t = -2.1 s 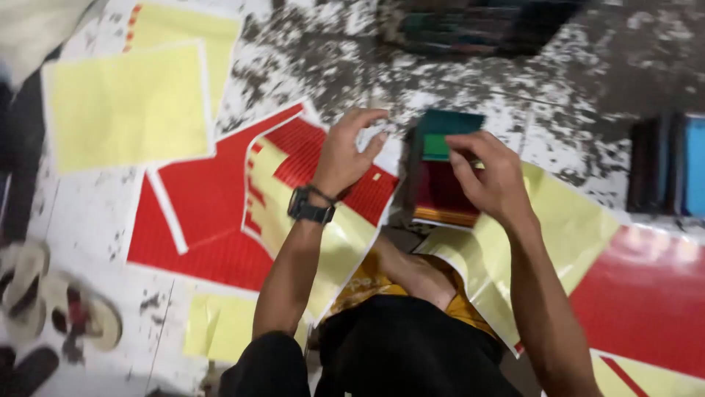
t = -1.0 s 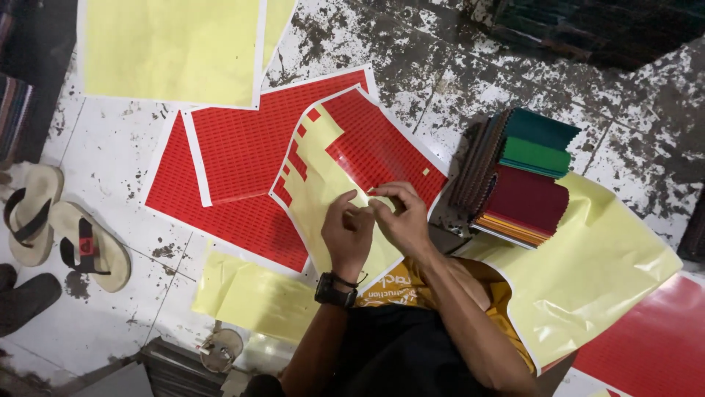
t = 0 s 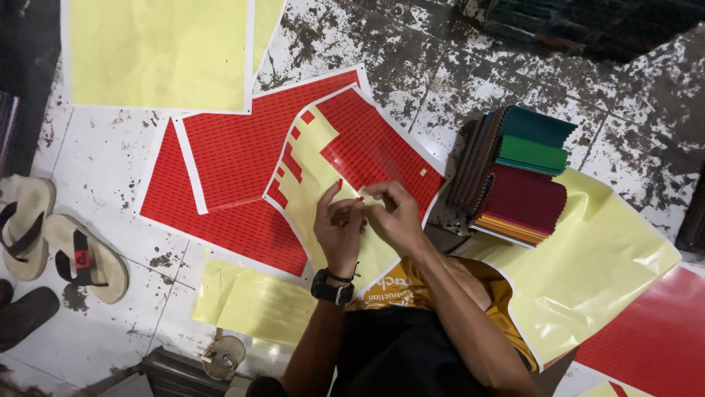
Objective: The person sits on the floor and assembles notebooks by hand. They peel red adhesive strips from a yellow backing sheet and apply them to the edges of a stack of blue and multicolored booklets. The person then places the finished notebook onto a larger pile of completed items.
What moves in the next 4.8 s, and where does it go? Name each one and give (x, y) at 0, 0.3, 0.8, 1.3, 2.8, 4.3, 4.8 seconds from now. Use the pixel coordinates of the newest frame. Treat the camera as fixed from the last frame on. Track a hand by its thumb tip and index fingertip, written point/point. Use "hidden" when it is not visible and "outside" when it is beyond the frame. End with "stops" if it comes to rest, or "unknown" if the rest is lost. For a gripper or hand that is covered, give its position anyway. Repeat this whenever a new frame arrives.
small red sticker: hidden hidden hidden hidden hidden (307, 215) (362, 215)
left hand: (359, 204)/(338, 185) (347, 205)/(324, 187) (349, 199)/(311, 177) (342, 197)/(308, 180) (342, 188)/(308, 174) (285, 192)/(286, 178) (348, 152)/(353, 141)
right hand: (369, 210)/(365, 192) (354, 192)/(362, 185) (359, 192)/(363, 176) (347, 185)/(363, 173) (345, 181)/(359, 168) (342, 175)/(349, 174) (378, 212)/(386, 189)

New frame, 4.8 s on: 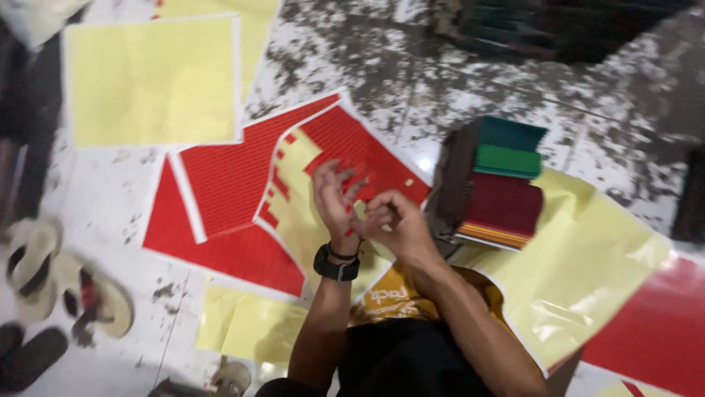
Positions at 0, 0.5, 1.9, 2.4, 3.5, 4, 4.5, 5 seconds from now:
small red sticker: hidden (514, 151) (493, 126) hidden hidden hidden hidden hidden
small red sticker: hidden (513, 122) hidden (473, 123) (486, 128) hidden hidden hidden
small red sticker: (348, 233) (464, 197) hidden hidden hidden hidden (448, 170) hidden
left hand: (329, 173)/(334, 162) (497, 131)/(513, 145) (467, 134)/(484, 129) (453, 140)/(471, 107) (460, 133)/(480, 130) (451, 135)/(475, 117) (467, 138)/(496, 112) (448, 141)/(472, 131)
right hand: (364, 229)/(370, 206) (529, 160)/(529, 152) (503, 135)/(505, 113) (505, 162)/(505, 159) (487, 138)/(485, 138) (502, 129)/(507, 139) (494, 146)/(493, 141) (491, 135)/(488, 135)

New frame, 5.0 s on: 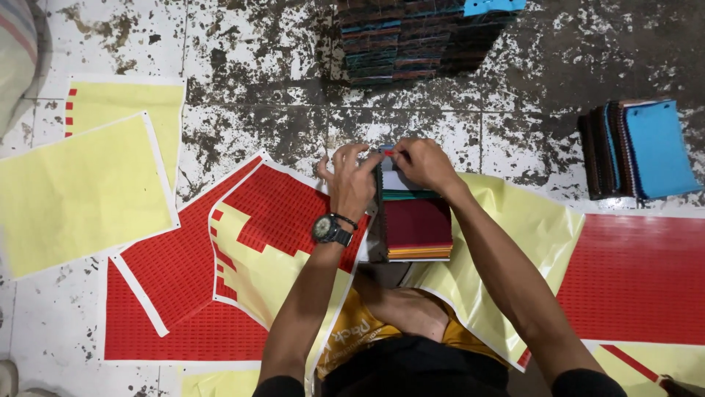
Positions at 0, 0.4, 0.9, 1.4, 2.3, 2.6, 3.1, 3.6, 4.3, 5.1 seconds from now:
small red sticker: hidden hidden hidden (356, 200) hidden hidden (369, 192) (363, 182) (366, 183) (370, 185)
left hand: (361, 174)/(378, 159) (372, 163)/(382, 156) (357, 167)/(364, 136) (374, 163)/(374, 135) (374, 163)/(384, 159) (371, 167)/(385, 160) (388, 140)/(394, 131) (354, 139)/(352, 131) (374, 163)/(388, 154) (375, 137)/(386, 131)
right hand: (395, 159)/(395, 158) (406, 159)/(407, 139) (413, 174)/(411, 174) (396, 171)/(392, 167) (402, 158)/(400, 143) (401, 154)/(407, 158) (391, 180)/(386, 174) (396, 168)/(394, 166) (395, 160)/(394, 158) (401, 182)/(395, 175)

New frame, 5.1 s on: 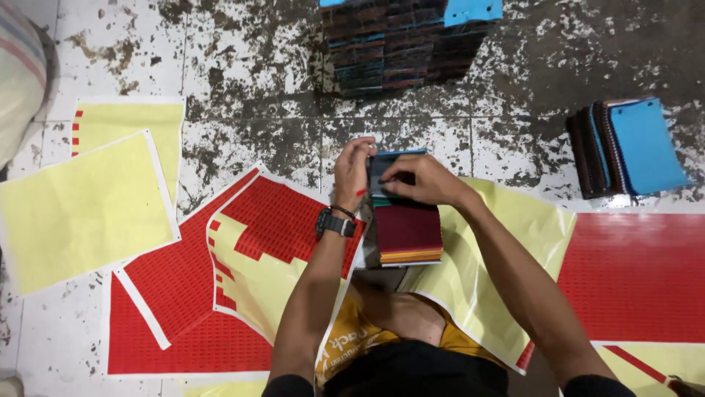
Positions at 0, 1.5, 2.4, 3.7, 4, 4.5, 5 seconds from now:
small red sticker: (360, 192) (385, 162) hidden hidden hidden hidden hidden
left hand: (363, 146)/(374, 139) (368, 168)/(379, 163) (372, 162)/(383, 174) (376, 172)/(384, 169) (381, 178)/(387, 168) (382, 178)/(387, 169) (386, 190)/(389, 167)
right hand: (389, 188)/(383, 181) (397, 166)/(392, 148) (402, 202)/(386, 166) (402, 185)/(391, 177) (407, 196)/(399, 193) (401, 198)/(397, 198) (400, 203)/(399, 204)

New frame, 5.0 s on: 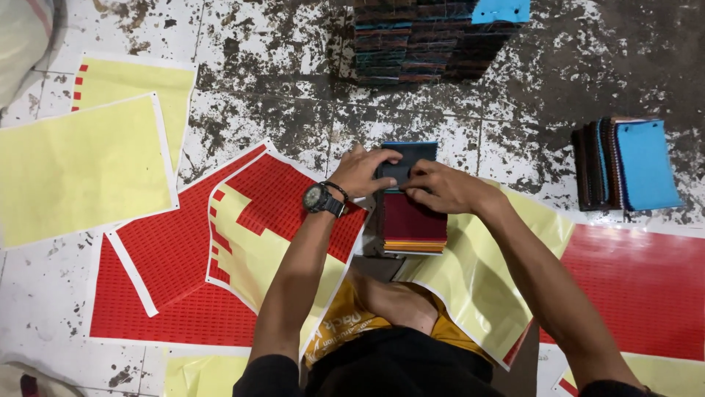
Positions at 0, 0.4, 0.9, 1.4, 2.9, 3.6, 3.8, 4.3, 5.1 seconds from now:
left hand: (395, 180)/(401, 157) (398, 188)/(399, 167) (391, 176)/(396, 170) (366, 179)/(375, 169) (269, 252)/(261, 241) (252, 246)/(249, 245) (258, 246)/(238, 238) (252, 248)/(225, 247) (247, 246)/(215, 243)
right hand: (410, 193)/(408, 194) (403, 195)/(407, 196) (402, 193)/(413, 198) (407, 176)/(409, 171) (263, 240)/(268, 235) (263, 237)/(265, 231) (278, 244)/(268, 234) (258, 233)/(262, 225) (255, 231)/(258, 223)

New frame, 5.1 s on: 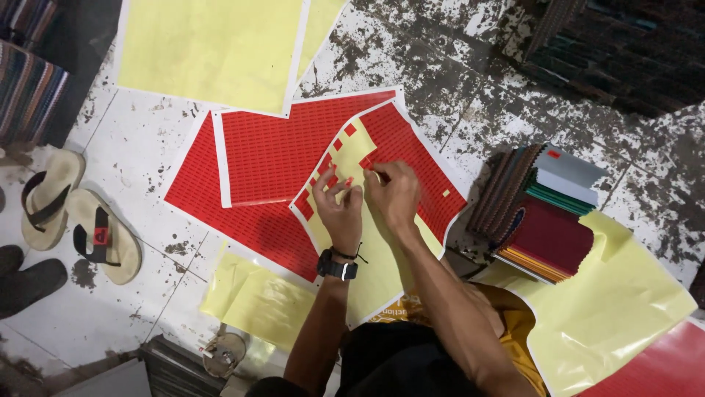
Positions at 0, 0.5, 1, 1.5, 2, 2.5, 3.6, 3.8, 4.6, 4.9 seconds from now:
multicolored fabric swatch book: (536, 213) (536, 213) (536, 213) (536, 213) (536, 213) (536, 213) (553, 212) (555, 211) (564, 215) (557, 215)
small red sticker: (349, 181) (366, 175) (350, 176) (345, 174) (340, 176) (371, 164) (514, 144) (512, 146) (509, 152) (514, 149)
small red sticker: hidden hidden hidden (337, 201) (330, 206) (352, 197) hidden hidden hidden hidden
left hand: (360, 188)/(331, 171) (363, 180)/(329, 159) (342, 179)/(314, 166) (304, 175)/(308, 157) (300, 178)/(305, 165) (326, 162)/(334, 147) (507, 150)/(506, 144) (505, 152)/(505, 146) (503, 159)/(501, 152) (509, 159)/(508, 151)
right hand: (366, 175)/(372, 169) (383, 183)/(374, 168) (367, 170)/(368, 169) (363, 177)/(372, 165) (359, 168)/(360, 168) (361, 212)/(373, 184) (558, 177)/(562, 178) (562, 176)/(563, 179) (575, 177)/(574, 183) (571, 173)/(572, 179)

